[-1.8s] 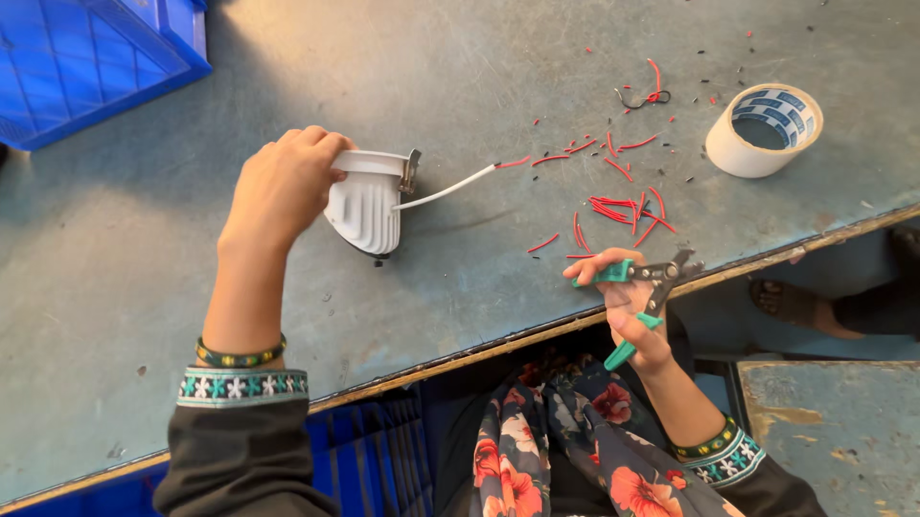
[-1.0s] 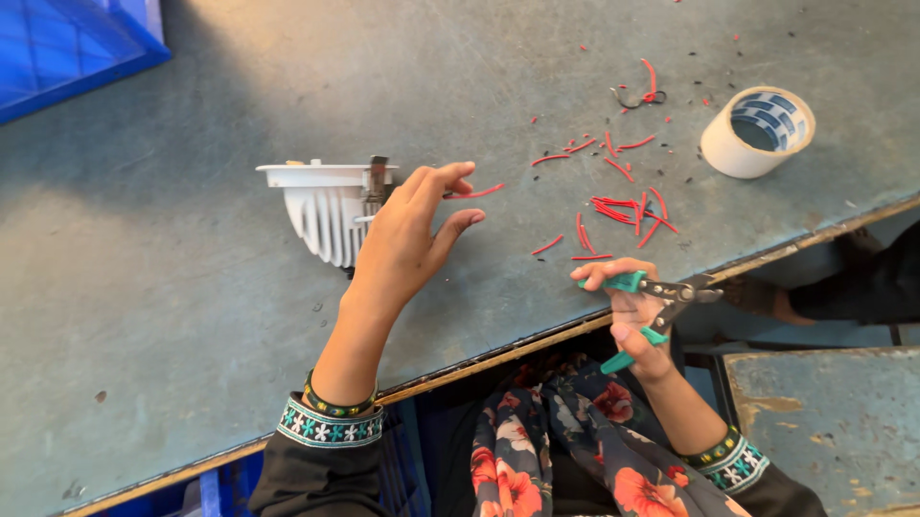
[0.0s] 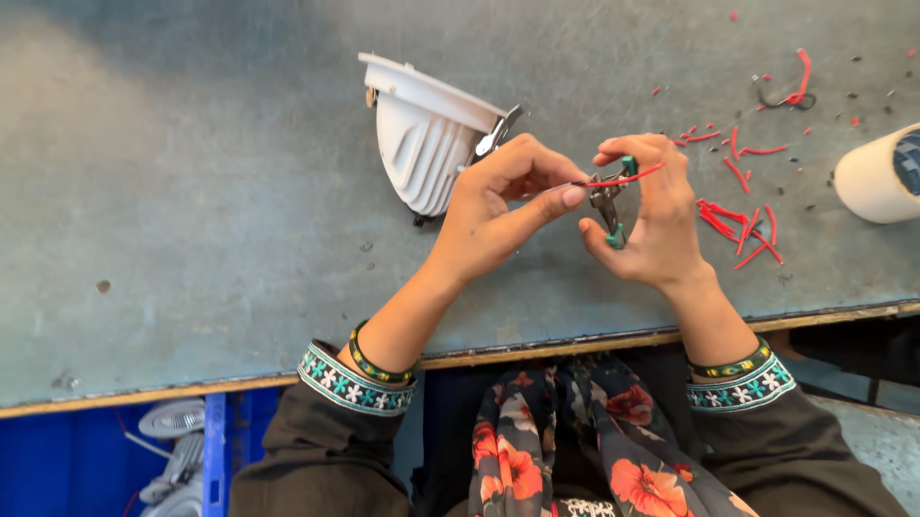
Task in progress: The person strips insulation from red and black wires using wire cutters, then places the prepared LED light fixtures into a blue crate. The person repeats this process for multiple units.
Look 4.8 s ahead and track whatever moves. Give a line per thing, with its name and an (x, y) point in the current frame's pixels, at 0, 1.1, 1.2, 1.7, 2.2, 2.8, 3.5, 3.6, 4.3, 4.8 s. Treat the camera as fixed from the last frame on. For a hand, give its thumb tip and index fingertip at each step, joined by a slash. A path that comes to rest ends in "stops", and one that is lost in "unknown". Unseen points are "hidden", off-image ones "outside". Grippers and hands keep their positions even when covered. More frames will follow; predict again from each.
green-handled wire stripper: (612, 201) (605, 210) (605, 211) (607, 213) (608, 214) (607, 215) (603, 219) (602, 219) (605, 225) (605, 229)
left hand: (573, 197)/(572, 184) (571, 208)/(571, 194) (570, 209)/(571, 194) (571, 210)/(571, 194) (574, 209)/(575, 196) (571, 207)/(573, 194) (574, 219)/(571, 205) (571, 222)/(569, 208) (573, 220)/(572, 215) (572, 219)/(571, 215)
right hand: (581, 218)/(609, 149) (572, 214)/(606, 170) (572, 216)/(605, 176) (575, 217)/(612, 195) (572, 227)/(608, 192) (574, 221)/(609, 204) (564, 237)/(599, 191) (564, 236)/(600, 189) (567, 234)/(606, 187) (572, 234)/(618, 203)

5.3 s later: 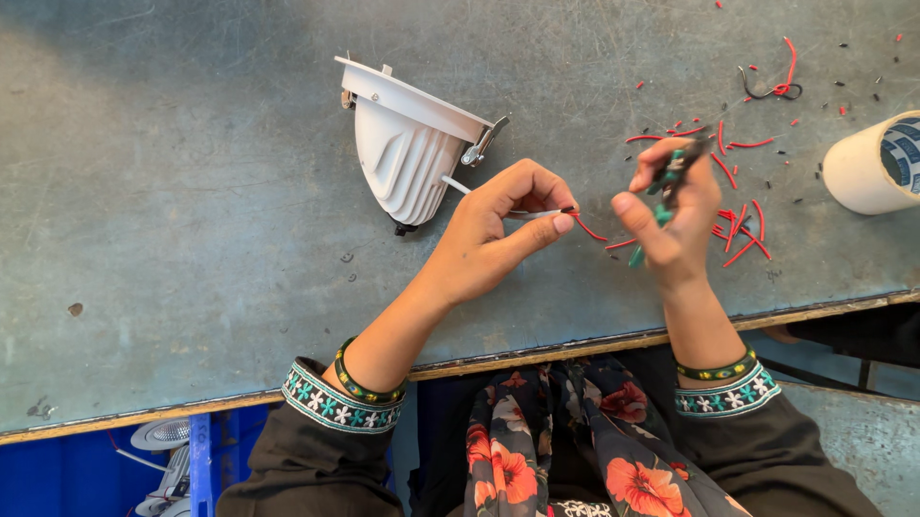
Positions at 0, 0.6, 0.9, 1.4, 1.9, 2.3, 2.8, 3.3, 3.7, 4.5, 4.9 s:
white LED downlight with cable: (410, 144) (397, 147) (396, 147) (409, 138) (399, 148) (410, 140) (415, 137) (416, 136) (415, 139) (455, 142) (437, 138)
green-handled wire stripper: (670, 184) (666, 183) (656, 179) (665, 177) (645, 186) (617, 193) (612, 200) (613, 204) (613, 206) (588, 236) (703, 206)
left hand: (568, 223)/(564, 209) (572, 216)/(570, 187) (574, 208)/(570, 184) (572, 204)/(570, 185) (552, 179)/(549, 172) (571, 197)/(568, 183) (573, 205)/(570, 197) (573, 209)/(572, 200) (570, 207)/(569, 199) (568, 189)/(573, 184) (558, 199)/(567, 189)
right hand: (612, 201)/(644, 165) (594, 211)/(618, 174) (589, 199)/(610, 171) (592, 196)/(617, 168) (598, 200)/(629, 153) (589, 206)/(621, 153) (597, 205)/(614, 165) (597, 205)/(617, 182) (594, 200)/(623, 188) (562, 278)/(560, 249) (665, 239)/(658, 202)

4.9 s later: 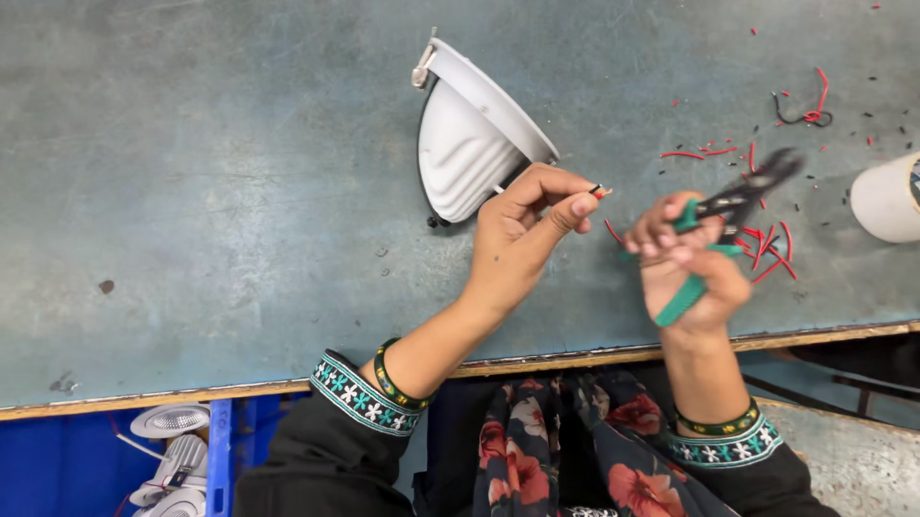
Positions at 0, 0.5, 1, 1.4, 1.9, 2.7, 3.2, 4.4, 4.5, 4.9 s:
white LED downlight with cable: (474, 136) (466, 132) (464, 129) (466, 128) (472, 127) (471, 130) (472, 131) (486, 160) stops
green-handled wire stripper: (723, 223) (635, 186) (629, 192) (631, 194) (634, 201) (634, 214) (635, 218) (616, 249) (624, 250) (636, 251)
left hand: (586, 203)/(595, 195) (589, 202)/(584, 188) (588, 200)/(582, 187) (591, 201)/(584, 185) (597, 204)/(596, 196) (592, 215)/(595, 205) (602, 222)/(598, 213) (596, 203)/(605, 225) (598, 208)/(607, 227) (600, 215)/(611, 233)
right hand: (684, 252)/(679, 217) (614, 216)/(638, 157) (606, 218)/(626, 163) (610, 220)/(630, 165) (613, 217)/(632, 168) (628, 221)/(632, 188) (622, 217)/(636, 199) (590, 297)/(586, 245) (598, 295)/(591, 241) (609, 290)/(608, 240)

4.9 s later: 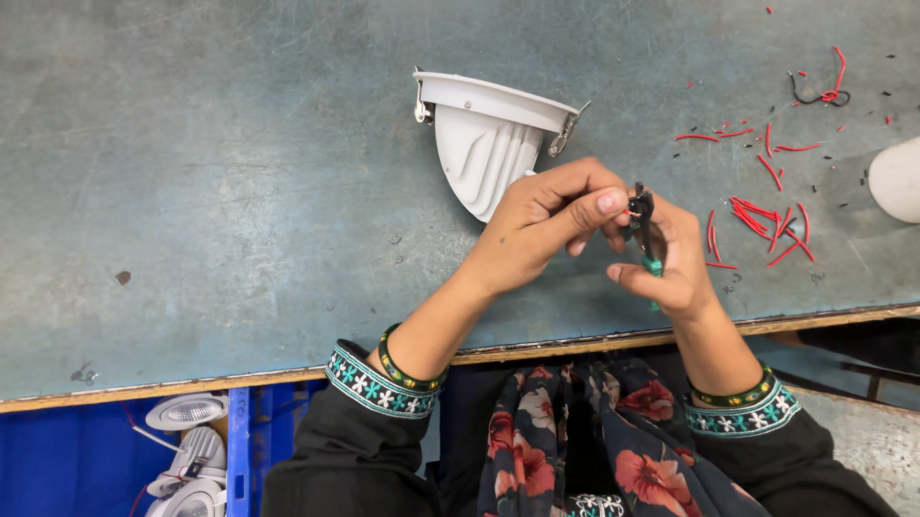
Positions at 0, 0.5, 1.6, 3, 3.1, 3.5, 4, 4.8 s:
white LED downlight with cable: (489, 144) (496, 148) (505, 153) (508, 148) (508, 146) (524, 150) (510, 153) (498, 155)
green-handled wire stripper: (647, 234) (650, 228) (645, 227) (642, 234) (637, 246) (630, 249) (732, 223) (650, 223)
left hand: (611, 196)/(622, 215) (613, 204)/(618, 226) (615, 226)/(600, 214) (621, 234)/(617, 246) (617, 238)/(615, 255) (610, 216)/(617, 242) (592, 200)/(606, 219) (607, 222)/(615, 213)
right hand: (620, 275)/(618, 224) (632, 258)/(631, 208) (634, 258)/(629, 206) (630, 248)/(637, 221) (626, 259)/(631, 237) (615, 286)/(618, 258) (696, 267)/(683, 231) (632, 238)/(657, 186)

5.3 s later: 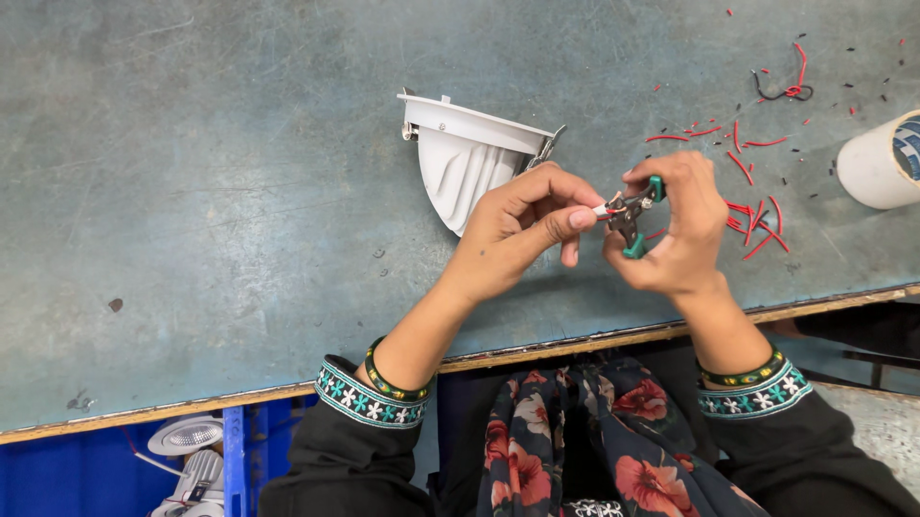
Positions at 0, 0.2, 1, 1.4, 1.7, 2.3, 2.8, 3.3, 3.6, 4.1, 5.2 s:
white LED downlight with cable: (470, 159) (470, 159) (475, 159) (479, 158) (485, 160) (491, 157) (465, 166) (480, 167) (499, 173) (542, 180) outside
green-handled wire stripper: (632, 214) (633, 214) (639, 220) (628, 234) (607, 240) (675, 217) (672, 239) (792, 250) (861, 268) outside outside
left hand: (584, 220)/(594, 212) (585, 222)/(595, 214) (590, 225)/(600, 217) (602, 244)/(584, 251) (585, 221)/(593, 232) (566, 207)/(577, 222) (574, 227)/(579, 221) (606, 234)/(610, 218) (650, 233)/(643, 223) (553, 62)/(584, 22) outside
right hand: (618, 224)/(636, 178) (614, 220)/(640, 174) (625, 213)/(640, 195) (609, 233)/(628, 216) (580, 254)/(593, 240) (650, 244)/(629, 229) (639, 283)/(630, 224) (750, 288)/(735, 234) (814, 306)/(800, 245) (896, 317)/(883, 256) outside

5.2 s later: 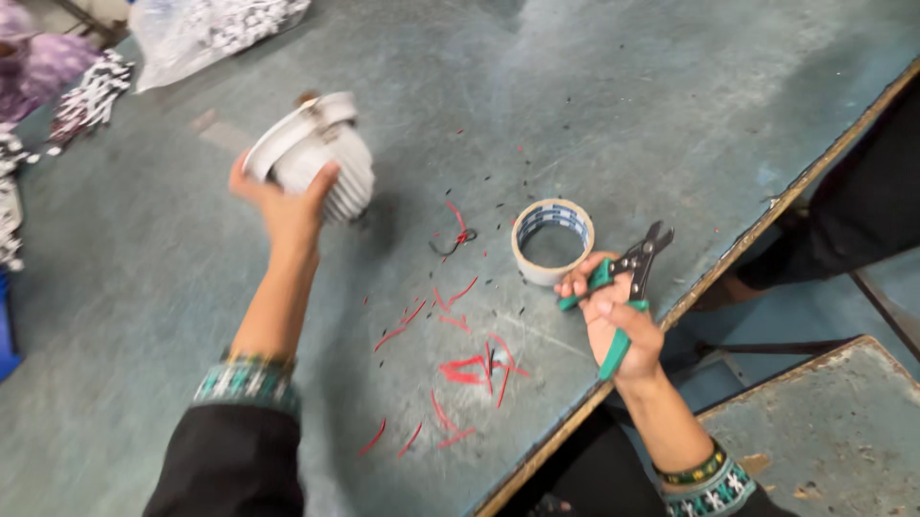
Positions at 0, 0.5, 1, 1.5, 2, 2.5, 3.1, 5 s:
white LED downlight with cable: (313, 158) outside (457, 11) hidden hidden hidden hidden hidden
green-handled wire stripper: (627, 280) (637, 288) (615, 252) (649, 278) (696, 301) (666, 346) (672, 322) hidden
left hand: (335, 165)/(245, 146) (490, 8)/outside (412, 154)/(415, 146) outside outside outside outside outside
right hand: (609, 308)/(590, 266) (606, 317)/(591, 281) (595, 275)/(580, 242) (658, 246)/(636, 247) (699, 294)/(674, 274) (666, 348)/(641, 317) (680, 315)/(655, 290) unknown

